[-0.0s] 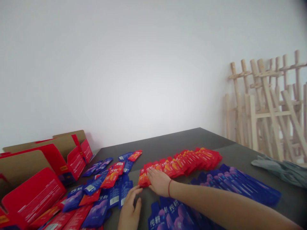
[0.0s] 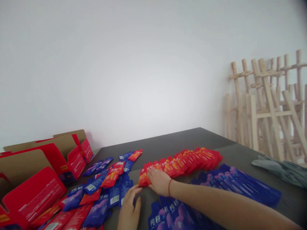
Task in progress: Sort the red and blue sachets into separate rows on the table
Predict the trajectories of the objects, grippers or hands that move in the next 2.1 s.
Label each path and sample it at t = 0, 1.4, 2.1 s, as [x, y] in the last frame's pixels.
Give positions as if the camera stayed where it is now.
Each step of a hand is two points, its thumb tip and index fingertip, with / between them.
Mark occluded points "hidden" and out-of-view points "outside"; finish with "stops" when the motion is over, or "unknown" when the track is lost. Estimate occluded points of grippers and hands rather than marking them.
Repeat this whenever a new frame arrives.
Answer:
blue sachet: [127, 190] [122, 190] [136, 215]
left hand: [138, 197]/[142, 189] [125, 201]/[128, 193] [134, 194]/[132, 195]
right hand: [147, 186]/[147, 173] [131, 203]/[127, 193] outside/[131, 202]

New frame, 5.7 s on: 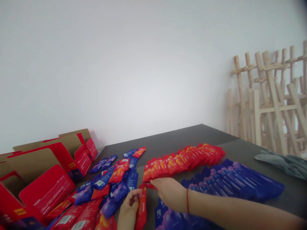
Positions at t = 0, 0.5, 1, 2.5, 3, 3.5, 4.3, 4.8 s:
red sachet: [149, 186] [151, 167] [151, 168] hidden hidden hidden hidden hidden
red sachet: [141, 210] [143, 203] [144, 203] [148, 186] [161, 156] [166, 161] hidden hidden
left hand: [141, 198]/[142, 192] [140, 199]/[141, 194] [141, 199]/[143, 193] [149, 196]/[148, 200] [142, 185]/[143, 193] [129, 189]/[132, 182] [113, 184]/[116, 179] [124, 179]/[126, 180]
right hand: [158, 191]/[151, 187] [155, 167]/[151, 161] [151, 182]/[153, 164] unknown

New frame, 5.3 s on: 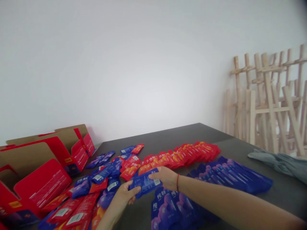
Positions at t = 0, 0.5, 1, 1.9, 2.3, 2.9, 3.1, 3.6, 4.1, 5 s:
blue sachet: [145, 182] [164, 197] [166, 196] hidden hidden hidden hidden hidden hidden hidden
blue sachet: hidden [134, 184] [134, 184] [136, 184] [137, 185] [137, 186] [138, 184] [140, 184] [154, 180] [166, 190]
left hand: [142, 185]/[139, 186] [156, 203]/[158, 190] [162, 221]/[164, 197] [140, 186]/[139, 177] [126, 181]/[126, 173] [120, 176]/[123, 173] [126, 175]/[127, 174] [133, 180]/[129, 185] [135, 178]/[137, 179] [156, 199]/[158, 189]
right hand: [149, 179]/[148, 179] [171, 201]/[163, 188] [170, 214]/[166, 203] [165, 211]/[163, 196] [130, 193]/[129, 186] [140, 180]/[139, 185] [147, 173]/[140, 179] [152, 186]/[139, 177] [161, 188]/[151, 178] [167, 224]/[161, 200]

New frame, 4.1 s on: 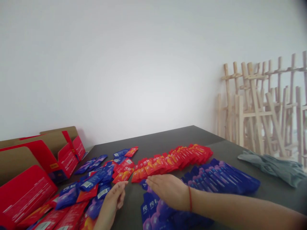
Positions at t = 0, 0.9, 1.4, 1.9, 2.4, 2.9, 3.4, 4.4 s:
blue sachet: [148, 186] [160, 195] hidden hidden hidden hidden hidden hidden
red sachet: [123, 176] [123, 176] [123, 176] [125, 176] [121, 178] [130, 184] [152, 159] hidden
red sachet: [125, 166] [125, 166] [125, 166] [125, 166] [125, 166] [125, 166] [125, 166] [119, 171]
left hand: [128, 184]/[130, 184] [149, 206]/[152, 195] [138, 189]/[141, 189] [103, 186]/[102, 180] [109, 181]/[110, 179] [119, 181]/[118, 185] unknown
right hand: [154, 194]/[145, 183] outside/[155, 207] [141, 201]/[140, 191] [113, 198]/[114, 192] [128, 167]/[120, 170] unknown

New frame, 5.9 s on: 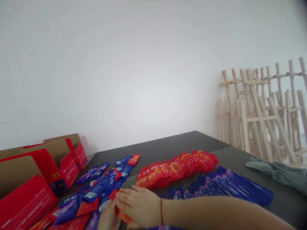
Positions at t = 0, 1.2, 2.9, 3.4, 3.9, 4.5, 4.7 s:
red sachet: [120, 206] [167, 168] hidden hidden hidden hidden hidden
blue sachet: hidden hidden [118, 197] [148, 209] [146, 210] [156, 215] [164, 210]
left hand: [121, 197]/[121, 191] [122, 192]/[128, 190] [128, 202]/[128, 196] [139, 202]/[138, 202] [138, 199]/[136, 201] [150, 203]/[149, 196] [140, 197]/[140, 194]
right hand: [124, 229]/[115, 205] [171, 182]/[164, 170] [130, 186]/[126, 186] unknown

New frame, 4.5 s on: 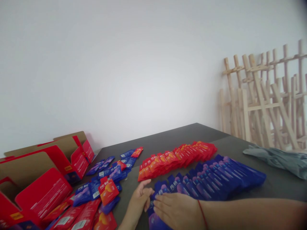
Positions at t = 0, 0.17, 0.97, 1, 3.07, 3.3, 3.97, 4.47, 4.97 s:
blue sachet: [158, 197] [165, 193] hidden hidden hidden hidden hidden hidden hidden
red sachet: [109, 191] [109, 191] [105, 186] [104, 188] [139, 180] [143, 178] [147, 175] [160, 160] [162, 160]
left hand: [153, 188]/[152, 182] [144, 183]/[144, 181] [118, 188]/[118, 179] [116, 189]/[114, 180] [142, 192]/[143, 201] [142, 193]/[145, 199] [141, 193]/[142, 205] [131, 181]/[133, 187] [131, 180]/[133, 185]
right hand: [164, 222]/[151, 213] [170, 222]/[158, 211] [171, 224]/[156, 215] [171, 224]/[156, 215] unknown

